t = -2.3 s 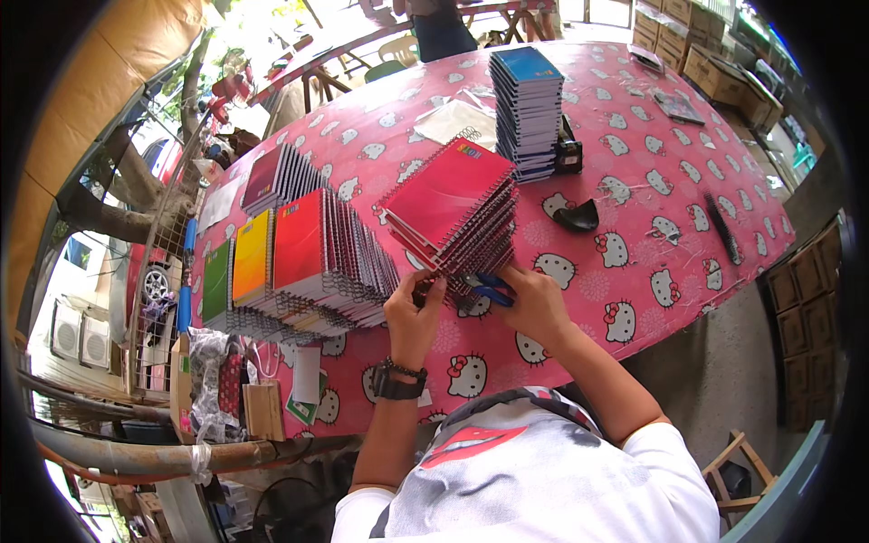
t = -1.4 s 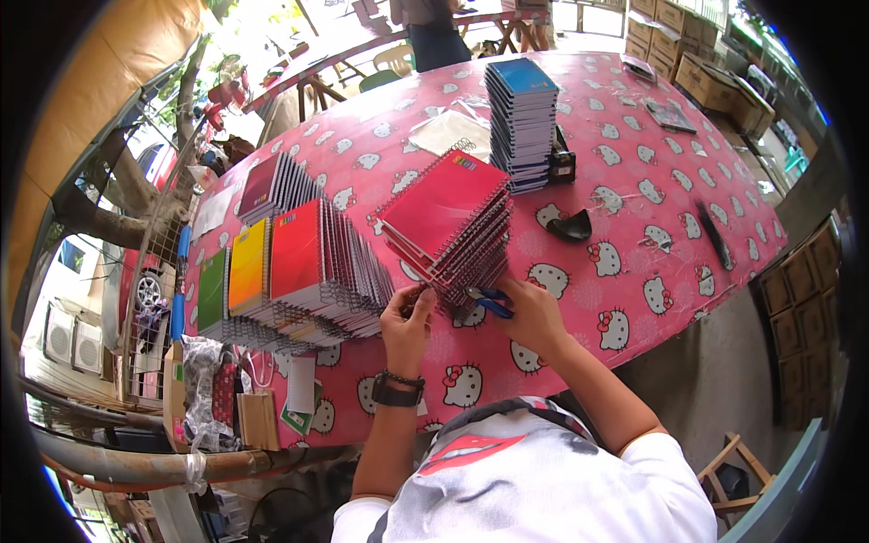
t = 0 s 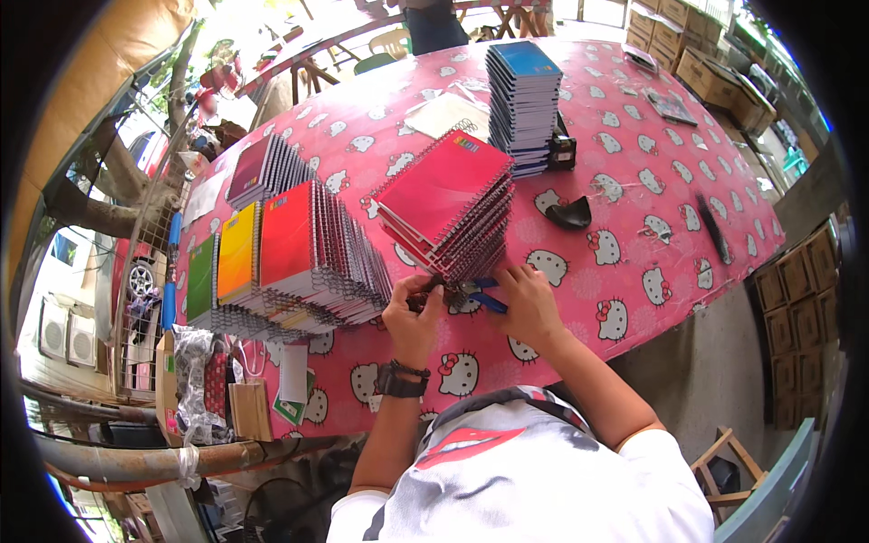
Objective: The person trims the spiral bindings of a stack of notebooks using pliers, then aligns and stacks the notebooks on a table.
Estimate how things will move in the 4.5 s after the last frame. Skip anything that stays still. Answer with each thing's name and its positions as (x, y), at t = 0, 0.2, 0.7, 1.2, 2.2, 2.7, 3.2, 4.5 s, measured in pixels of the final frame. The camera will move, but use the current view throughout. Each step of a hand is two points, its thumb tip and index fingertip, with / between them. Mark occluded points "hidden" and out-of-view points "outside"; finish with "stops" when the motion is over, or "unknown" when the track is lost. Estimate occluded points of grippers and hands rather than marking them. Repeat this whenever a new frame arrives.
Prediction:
blue-handled pliers: (478, 292) (478, 293) (473, 297) (477, 298) (476, 298) (479, 302) (523, 307) (494, 288)
bunch of dark spiral binding offcuts: (421, 296) (425, 296) (420, 298) (425, 299) (423, 292) (422, 295) (430, 324) (440, 301)
left hand: (439, 291)/(425, 282) (441, 288)/(426, 279) (438, 291)/(425, 280) (449, 297)/(430, 282) (436, 293)/(430, 285) (438, 294)/(431, 285) (445, 328)/(432, 314) (458, 298)/(441, 286)
right hand: (492, 303)/(497, 279) (491, 307)/(496, 285) (487, 307)/(491, 283) (490, 314)/(493, 279) (495, 313)/(495, 280) (493, 314)/(493, 288) (525, 318)/(526, 295) (500, 301)/(499, 272)

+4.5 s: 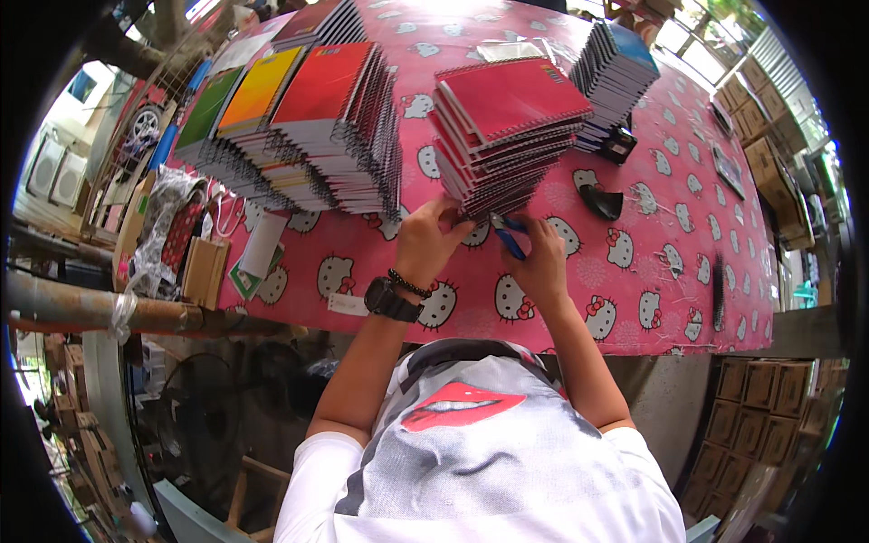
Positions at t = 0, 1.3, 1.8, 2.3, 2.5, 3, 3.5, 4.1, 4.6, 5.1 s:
left hand: (469, 224)/(457, 205) (464, 225)/(454, 212) (457, 227)/(455, 220) (456, 221)/(455, 213) (461, 220)/(457, 211) (456, 221)/(452, 214) (463, 230)/(454, 218) stops
right hand: (507, 248)/(519, 219) (504, 251)/(515, 228) (503, 249)/(513, 230) (501, 251)/(510, 227) (503, 255)/(513, 230) stops

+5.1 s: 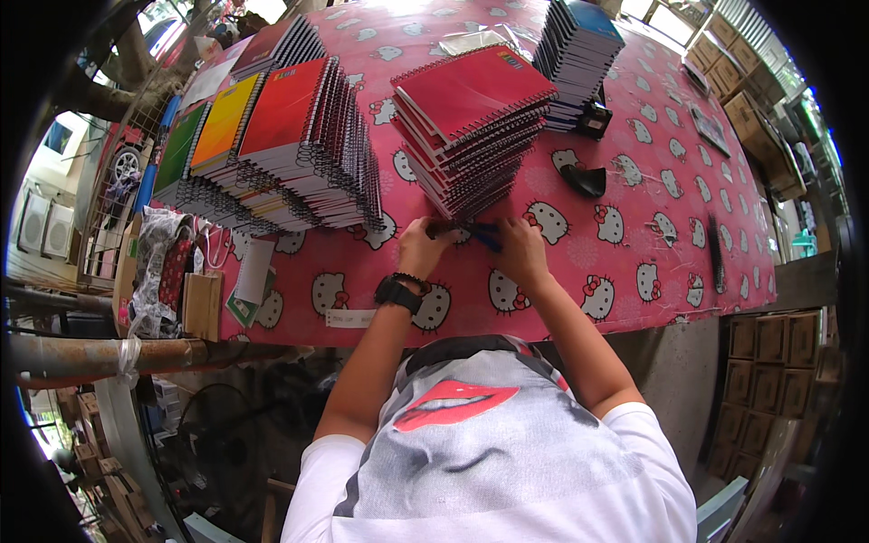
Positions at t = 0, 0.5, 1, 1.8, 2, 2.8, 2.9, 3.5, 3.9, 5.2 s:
blue-handled pliers: (482, 235) (481, 235) (482, 237) (478, 238) (501, 243) (536, 226) (541, 223) (484, 198) (476, 204) (536, 100)
bunch of dark spiral binding offcuts: (437, 229) (435, 232) (440, 233) (444, 228) (428, 246) hidden hidden hidden hidden hidden
left hand: (452, 233)/(439, 223) (447, 232)/(439, 231) (450, 236)/(442, 230) (451, 233)/(442, 225) (441, 247)/(432, 240) (260, 420)/(248, 440) (244, 377)/(227, 380) (515, 133)/(472, 47) (508, 123)/(471, 49) (360, 123)/(362, 87)
right hand: (493, 246)/(497, 227) (493, 247)/(497, 228) (497, 247)/(500, 231) (496, 248)/(497, 235) (510, 258)/(512, 239) (526, 237)/(527, 218) (536, 243)/(533, 220) (484, 221)/(494, 162) (479, 223)/(486, 170) (547, 96)/(528, 77)

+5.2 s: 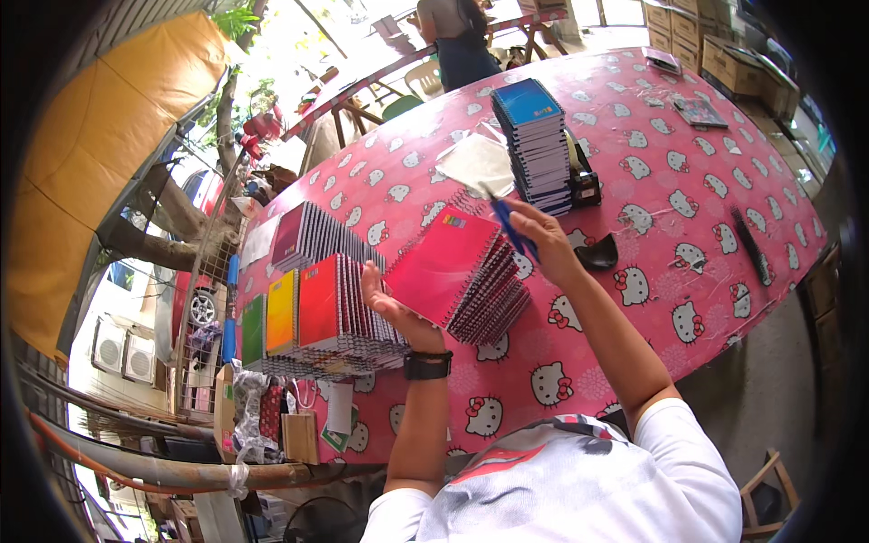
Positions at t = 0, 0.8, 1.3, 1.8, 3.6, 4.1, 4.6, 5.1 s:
blue-handled pliers: (508, 221) (536, 276) (486, 350) (480, 349) (489, 343) (491, 347) (513, 353) (595, 347)
left hand: (374, 307)/(371, 268) (465, 300)/(426, 214) (469, 299)/(443, 229) (482, 296)/(452, 214) (471, 301)/(455, 210) (468, 300)/(452, 213) (468, 300)/(448, 214) (472, 302)/(445, 213)
right hand: (513, 216)/(495, 201) (536, 300)/(531, 258) (491, 364)/(474, 326) (483, 365)/(462, 326) (493, 355)/(479, 326) (496, 356)/(479, 326) (517, 350)/(500, 337) (606, 332)/(583, 337)

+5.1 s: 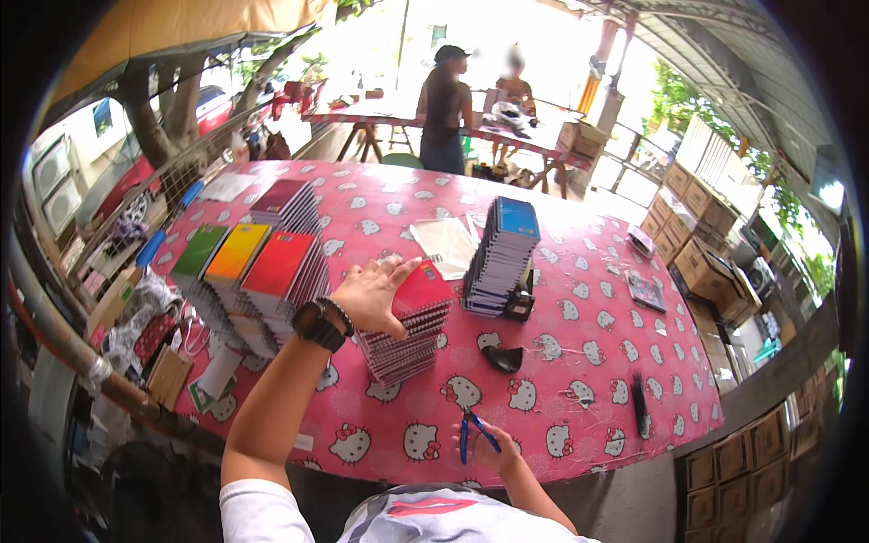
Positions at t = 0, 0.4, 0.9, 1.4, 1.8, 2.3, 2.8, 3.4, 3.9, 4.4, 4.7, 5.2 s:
blue-handled pliers: (472, 430) (474, 425) (473, 425) (441, 392) (408, 377) (412, 388) (406, 378) (410, 375) (409, 369) (405, 358) (409, 371) (407, 378)
left hand: (399, 337)/(417, 259) (409, 336)/(421, 259) (426, 329)/(428, 254) (425, 327)/(434, 253) (423, 327)/(433, 258) (424, 323)/(432, 256) (423, 323)/(433, 256) (423, 323)/(435, 252) (394, 330)/(432, 264) (397, 322)/(433, 262) (397, 324)/(431, 264) (444, 293)/(424, 249)
right hand: (487, 422)/(465, 419) (493, 416)/(466, 409) (494, 416)/(466, 410) (433, 408)/(436, 384) (402, 390)/(410, 360) (407, 395)/(410, 371) (402, 388)/(409, 359) (408, 384)/(411, 364) (403, 384)/(410, 354) (402, 369)/(407, 344) (408, 364)/(399, 356) (403, 388)/(409, 359)

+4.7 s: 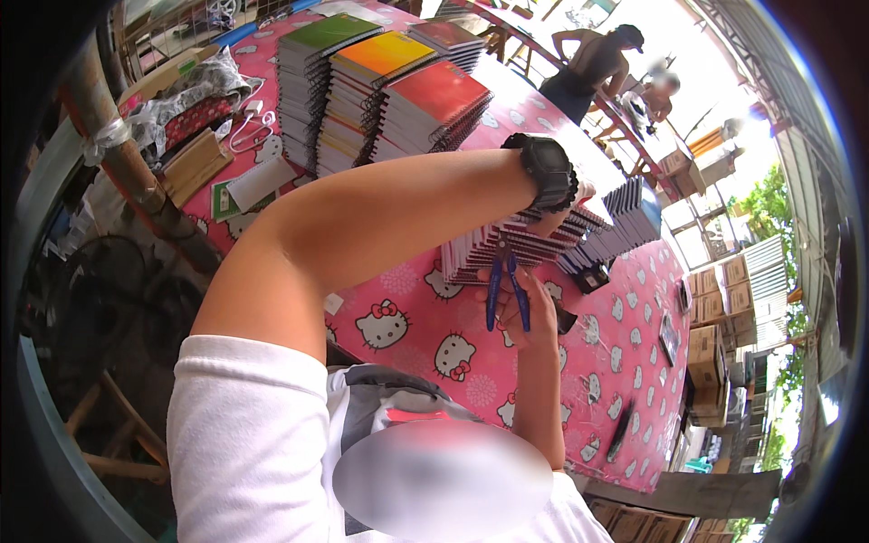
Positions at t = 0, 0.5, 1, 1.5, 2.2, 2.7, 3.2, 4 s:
blue-handled pliers: (505, 282) (495, 288) (485, 293) (487, 293) (473, 306) (469, 294) (470, 299) (477, 301)
left hand: (529, 230)/(581, 195) (593, 231)/(579, 177) stops
right hand: (513, 275)/(501, 261) (483, 295)/(509, 270) (478, 298)/(489, 277) (474, 299)/(493, 274) (473, 303)/(485, 278) (464, 298)/(484, 275) (464, 303)/(484, 279) (466, 304)/(478, 284)

